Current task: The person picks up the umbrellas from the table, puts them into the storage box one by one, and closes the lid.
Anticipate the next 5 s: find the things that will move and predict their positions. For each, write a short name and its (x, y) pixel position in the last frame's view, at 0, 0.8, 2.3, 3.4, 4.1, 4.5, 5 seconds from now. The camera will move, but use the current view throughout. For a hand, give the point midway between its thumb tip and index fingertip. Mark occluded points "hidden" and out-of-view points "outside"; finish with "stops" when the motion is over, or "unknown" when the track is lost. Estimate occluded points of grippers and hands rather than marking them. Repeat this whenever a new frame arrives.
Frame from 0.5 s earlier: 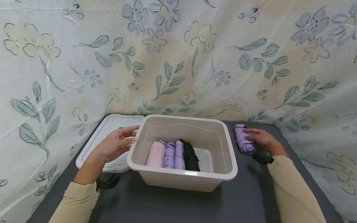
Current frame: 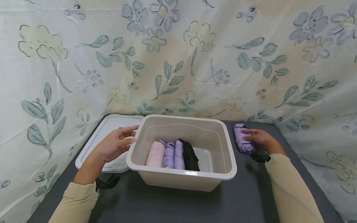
lavender folded umbrella with black trim: (243, 138) (243, 138) (242, 137) (241, 138) (240, 133) (243, 131) (244, 131)
right hand: (245, 135) (245, 135) (242, 135) (242, 134) (242, 130) (244, 126) (246, 126)

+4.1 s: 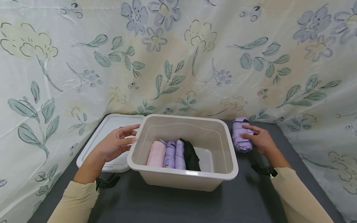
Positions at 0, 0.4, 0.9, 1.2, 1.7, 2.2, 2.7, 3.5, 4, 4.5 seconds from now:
lavender folded umbrella with black trim: (242, 134) (244, 132) (246, 133) (247, 130) (243, 124) (227, 129) (212, 136) (202, 143) (197, 150) (194, 154)
right hand: (243, 130) (246, 127) (248, 127) (249, 123) (243, 116) (225, 121) (209, 128) (198, 135) (193, 143) (190, 149)

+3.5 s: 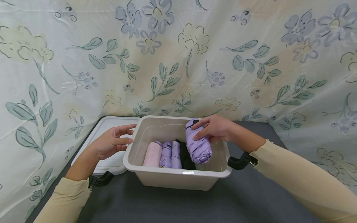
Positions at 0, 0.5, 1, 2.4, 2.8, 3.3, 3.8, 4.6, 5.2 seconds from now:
lavender folded umbrella with black trim: (198, 142) (193, 149) (191, 153) (198, 158) stops
left hand: (136, 133) (136, 133) (136, 133) (136, 133) (135, 134) (132, 133) (127, 135) (120, 133) (119, 134)
right hand: (194, 135) (189, 143) (187, 149) (197, 151) (198, 146) (201, 140) (204, 137) (216, 149) (218, 167)

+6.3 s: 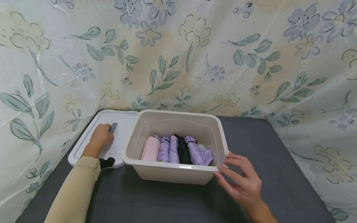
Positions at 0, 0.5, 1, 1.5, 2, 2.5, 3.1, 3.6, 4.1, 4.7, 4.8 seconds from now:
white box lid with gray handle: (106, 136) (106, 137) (107, 136) (108, 135) (108, 136) (106, 136) (104, 130) (105, 129) (119, 125) (145, 126) (148, 127)
left hand: (111, 131) (112, 132) (113, 133) (113, 132) (113, 132) (111, 131) (106, 126) (106, 123) (119, 118) (146, 122) (151, 123)

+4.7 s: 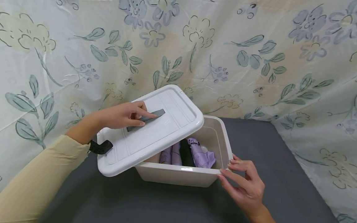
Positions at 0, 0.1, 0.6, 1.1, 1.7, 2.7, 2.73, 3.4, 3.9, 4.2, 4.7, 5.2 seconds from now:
white box lid with gray handle: (149, 126) (153, 127) (166, 127) (175, 132) (179, 137) stops
left hand: (150, 122) (155, 123) (167, 124) (178, 130) (184, 135) (183, 136) (182, 135) (154, 118) (151, 118) unknown

